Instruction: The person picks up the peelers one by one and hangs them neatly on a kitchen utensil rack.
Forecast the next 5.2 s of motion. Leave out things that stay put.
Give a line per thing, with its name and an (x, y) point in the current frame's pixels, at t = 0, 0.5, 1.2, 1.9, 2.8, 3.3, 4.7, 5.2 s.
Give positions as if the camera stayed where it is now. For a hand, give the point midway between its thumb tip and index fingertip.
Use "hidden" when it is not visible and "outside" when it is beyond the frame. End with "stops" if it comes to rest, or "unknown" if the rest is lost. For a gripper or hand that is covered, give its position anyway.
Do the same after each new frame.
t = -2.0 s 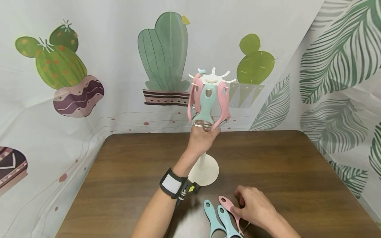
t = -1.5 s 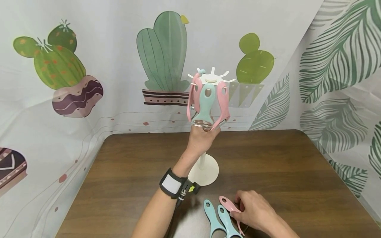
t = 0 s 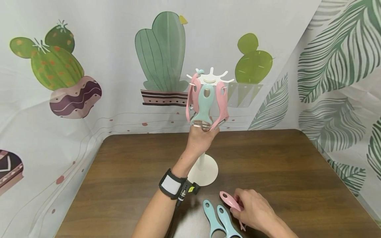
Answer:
pink peeler: (236, 206) (238, 195) (246, 169) (244, 141) (245, 112) (243, 100) (230, 100) (230, 101)
right hand: (231, 207) (231, 196) (239, 168) (238, 140) (241, 111) (238, 99) (227, 100) (232, 106)

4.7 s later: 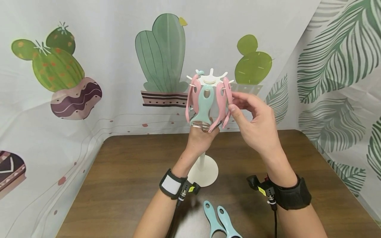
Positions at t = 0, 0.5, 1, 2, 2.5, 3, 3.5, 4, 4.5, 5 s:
light blue peeler: (227, 224) (227, 224) (227, 224) (227, 224) (227, 224) (227, 224) (226, 223) (228, 224) (231, 220) (232, 214)
right hand: (227, 101) (232, 106) (233, 132) (222, 176) (220, 199) (218, 215) (221, 220) (224, 223) (226, 220) (226, 213)

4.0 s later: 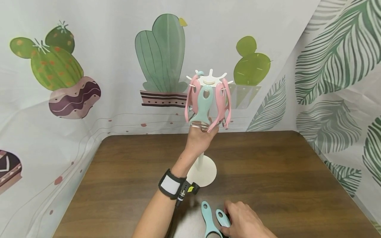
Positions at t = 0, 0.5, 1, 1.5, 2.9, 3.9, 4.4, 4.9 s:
light blue peeler: (226, 223) (229, 220) (231, 214) (234, 201) (236, 155) (240, 116) (236, 103) (230, 95)
right hand: (222, 222) (224, 220) (224, 213) (224, 197) (230, 148) (236, 110) (233, 98) (227, 89)

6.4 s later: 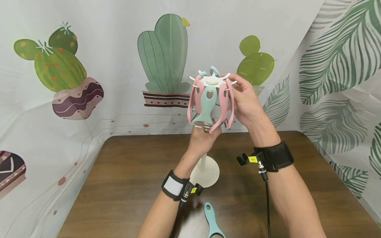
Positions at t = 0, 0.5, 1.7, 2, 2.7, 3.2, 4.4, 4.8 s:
right hand: (217, 81) (217, 83) (225, 103) (226, 115) (224, 142) (223, 157) (210, 195) (208, 203)

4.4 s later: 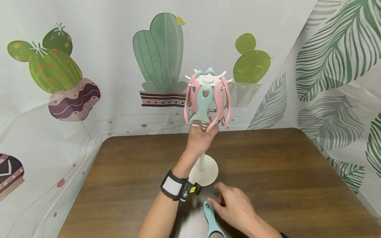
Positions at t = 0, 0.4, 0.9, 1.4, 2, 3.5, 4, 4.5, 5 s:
light blue peeler: (211, 221) (211, 221) (211, 219) (211, 218) (213, 218) (221, 203) (225, 195) (230, 182) (235, 166)
right hand: (209, 194) (207, 202) (209, 216) (208, 215) (211, 215) (214, 200) (218, 191) (222, 178) (227, 161)

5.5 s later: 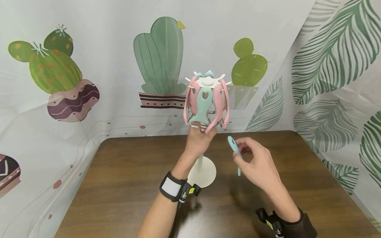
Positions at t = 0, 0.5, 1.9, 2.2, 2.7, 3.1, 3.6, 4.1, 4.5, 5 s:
light blue peeler: (238, 153) (241, 140) (245, 105) (242, 99) (238, 89) (232, 87) (225, 80) (220, 78) stops
right hand: (232, 149) (237, 135) (241, 101) (237, 95) (233, 85) (228, 84) (223, 86) (220, 89) (220, 90) (223, 90)

